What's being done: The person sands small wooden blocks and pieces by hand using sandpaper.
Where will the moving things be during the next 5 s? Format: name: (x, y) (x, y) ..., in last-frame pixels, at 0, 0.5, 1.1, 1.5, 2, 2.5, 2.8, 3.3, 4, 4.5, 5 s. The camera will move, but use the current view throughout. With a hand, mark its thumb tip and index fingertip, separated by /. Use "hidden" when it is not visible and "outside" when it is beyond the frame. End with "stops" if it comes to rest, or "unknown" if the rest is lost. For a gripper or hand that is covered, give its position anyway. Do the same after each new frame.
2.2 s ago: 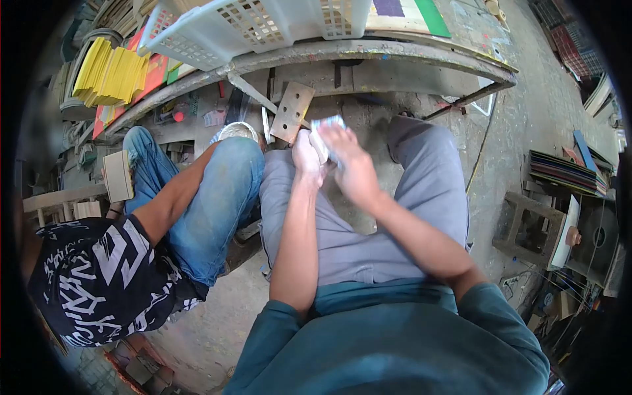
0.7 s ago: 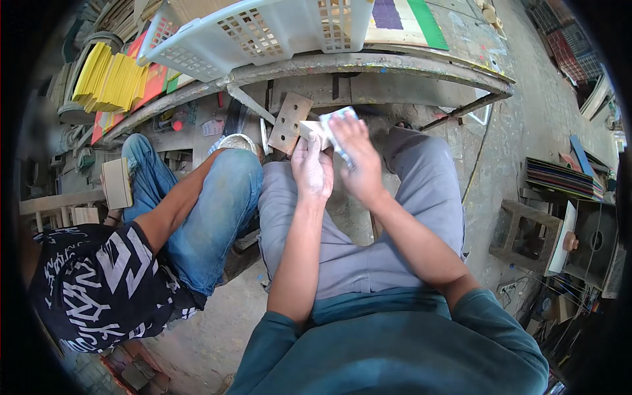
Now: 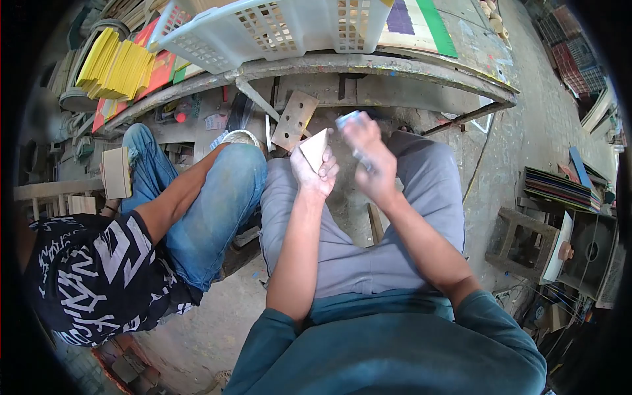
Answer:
small triangular wooden block: (315, 149) (315, 152) (317, 150) (321, 142) (318, 134) (326, 129) (318, 136) (320, 144) (316, 147) (326, 153) (317, 142)
folded sandpaper piece: (353, 134) (343, 171) (373, 119) (376, 118) (370, 120) (340, 129) (337, 147) (333, 153) (326, 163) (329, 149) (329, 167)
left hand: (305, 134)/(330, 126) (303, 140)/(331, 137) (307, 138)/(338, 138) (304, 132)/(322, 128) (308, 128)/(317, 120) (327, 133)/(317, 119) (307, 129)/(316, 125) (307, 135)/(317, 133) (304, 139)/(315, 140) (315, 144)/(323, 146) (316, 143)/(321, 147)
right hand: (359, 158)/(342, 135) (355, 160)/(332, 148) (385, 139)/(368, 111) (380, 137)/(377, 105) (372, 141)/(372, 105) (355, 156)/(345, 118) (349, 159)/(329, 129) (337, 169)/(322, 140) (325, 189)/(322, 145) (318, 178)/(330, 140) (323, 183)/(330, 151)

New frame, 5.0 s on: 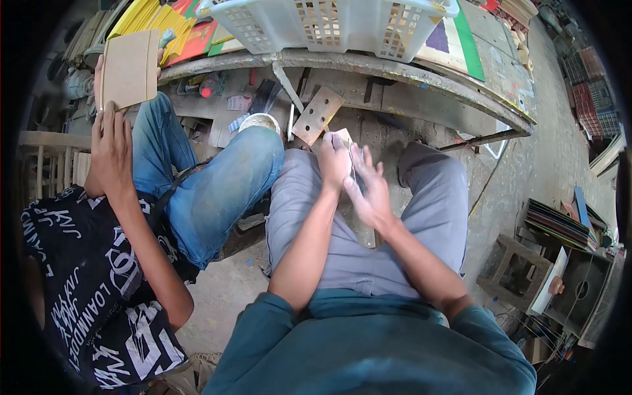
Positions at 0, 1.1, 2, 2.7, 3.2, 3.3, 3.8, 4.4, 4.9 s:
folded sandpaper piece: (353, 163) (360, 149) (357, 142) (362, 147) (355, 150) (355, 148) (344, 153) (348, 150) (342, 164)
left hand: (341, 139)/(345, 144) (343, 140)/(345, 145) (344, 138)/(350, 138) (341, 134)/(350, 129) (337, 133)/(346, 128) (339, 132)/(351, 128) (330, 130)/(343, 128) (336, 132)/(349, 131) (336, 130)/(352, 127)
right hand: (345, 177)/(355, 148) (345, 166)/(358, 140) (347, 165)/(359, 136) (343, 172)/(357, 140) (346, 178)/(352, 137) (350, 176)/(352, 134) (357, 175)/(338, 144) (360, 167)/(345, 139) (361, 176)/(335, 155)

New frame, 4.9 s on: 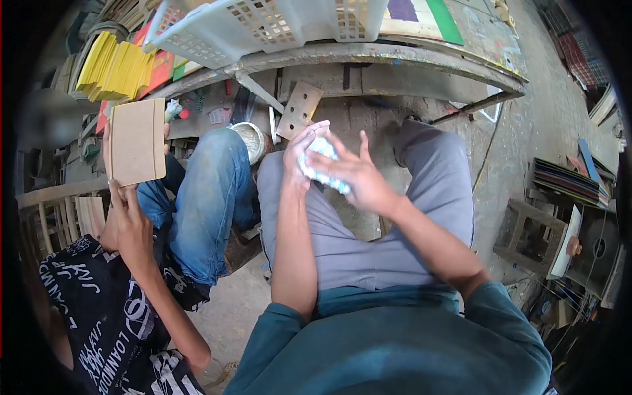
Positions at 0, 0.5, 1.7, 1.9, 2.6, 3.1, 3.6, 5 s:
small triangular wooden block: hidden (320, 138) (316, 134) (318, 140) (329, 147) (323, 130) (325, 138) (311, 150)
folded sandpaper piece: (323, 164) (337, 141) (337, 140) (337, 142) (327, 175) (339, 148) (345, 160) (330, 174)
left hand: (312, 128)/(328, 121) (308, 127)/(319, 120) (302, 130)/(308, 122) (306, 132)/(314, 121) (307, 139)/(330, 137) (310, 129)/(324, 120) (319, 134)/(325, 132) (303, 144)/(311, 146)
right hand: (347, 172)/(313, 157) (356, 159)/(329, 126) (352, 158)/(324, 133) (359, 163)/(328, 136) (352, 174)/(319, 169) (353, 162)/(331, 137) (340, 168)/(332, 145) (339, 182)/(329, 162)

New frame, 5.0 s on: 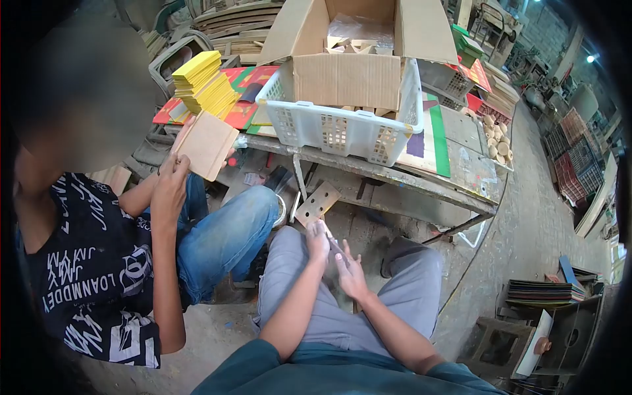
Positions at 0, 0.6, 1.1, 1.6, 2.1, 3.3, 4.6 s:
folded sandpaper piece: (336, 248) (346, 237) (338, 248) (343, 239) (339, 246) (349, 237) (345, 235)
left hand: (321, 224)/(326, 228) (329, 237)/(335, 238) (321, 228)/(330, 230) (331, 236)/(338, 237) (317, 222)/(324, 227) (339, 235)/(336, 237) (330, 222)/(328, 227)
right hand: (341, 254)/(337, 241) (346, 249)/(339, 237) (342, 253)/(336, 239) (347, 246)/(336, 239) (342, 250)/(334, 243) (351, 241)/(342, 237) (349, 240)/(340, 237)

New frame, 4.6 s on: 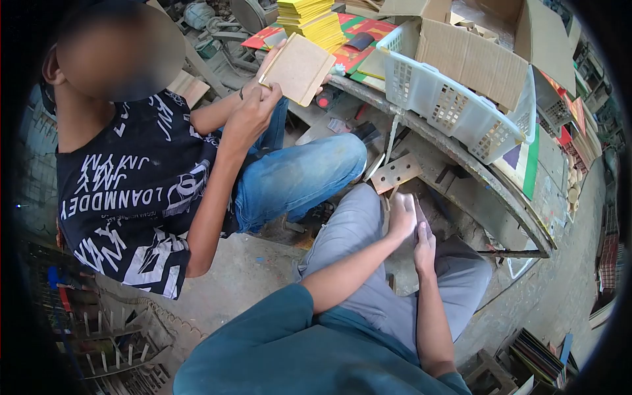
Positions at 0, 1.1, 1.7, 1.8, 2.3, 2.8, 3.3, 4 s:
small triangular wooden block: hidden (417, 226) (416, 211) (416, 206) (412, 209) (409, 212) (413, 191) (410, 222)
folded sandpaper piece: (421, 216) (428, 214) (426, 213) (438, 210) (423, 203) (426, 199) (453, 209) (437, 212)
left hand: (410, 197)/(405, 201) (414, 206)/(411, 209) (415, 192)/(417, 201) (414, 189)/(417, 197) (419, 189)/(424, 198) (414, 190)/(419, 193) (409, 176)/(416, 182) (409, 203)/(411, 208)
right hand: (424, 223)/(415, 216) (427, 220)/(419, 213) (428, 218)/(422, 211) (435, 215)/(432, 204) (428, 215)/(426, 199) (422, 213)/(421, 196) (452, 214)/(448, 202) (441, 217)/(435, 202)

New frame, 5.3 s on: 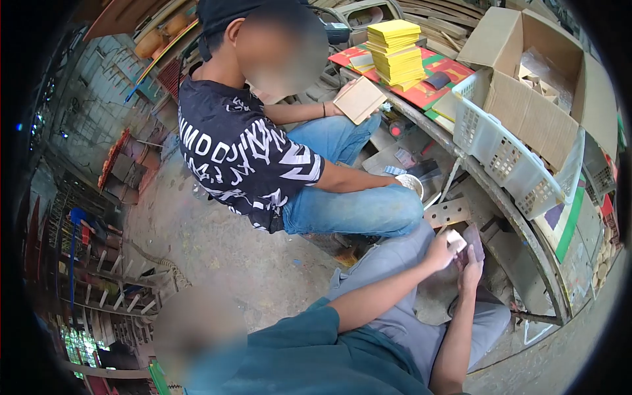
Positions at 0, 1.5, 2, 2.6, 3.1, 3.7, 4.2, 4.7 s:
folded sandpaper piece: (472, 243) (483, 246) (481, 244) (480, 247) (480, 249) (489, 249) (483, 246) (482, 252)
left hand: (458, 243)/(457, 237) (464, 237)/(464, 229) (467, 241)/(468, 232) (469, 251)/(469, 238) (468, 252)/(469, 246) (467, 246)/(464, 240) (467, 240)/(465, 235) (467, 247)/(464, 239)
right hand: (471, 246)/(469, 238) (476, 248)/(477, 239) (482, 247)/(479, 240) (483, 248)/(479, 242) (474, 250)/(476, 243) (484, 250)/(488, 247) (479, 245)/(479, 240) (472, 252)/(477, 245)

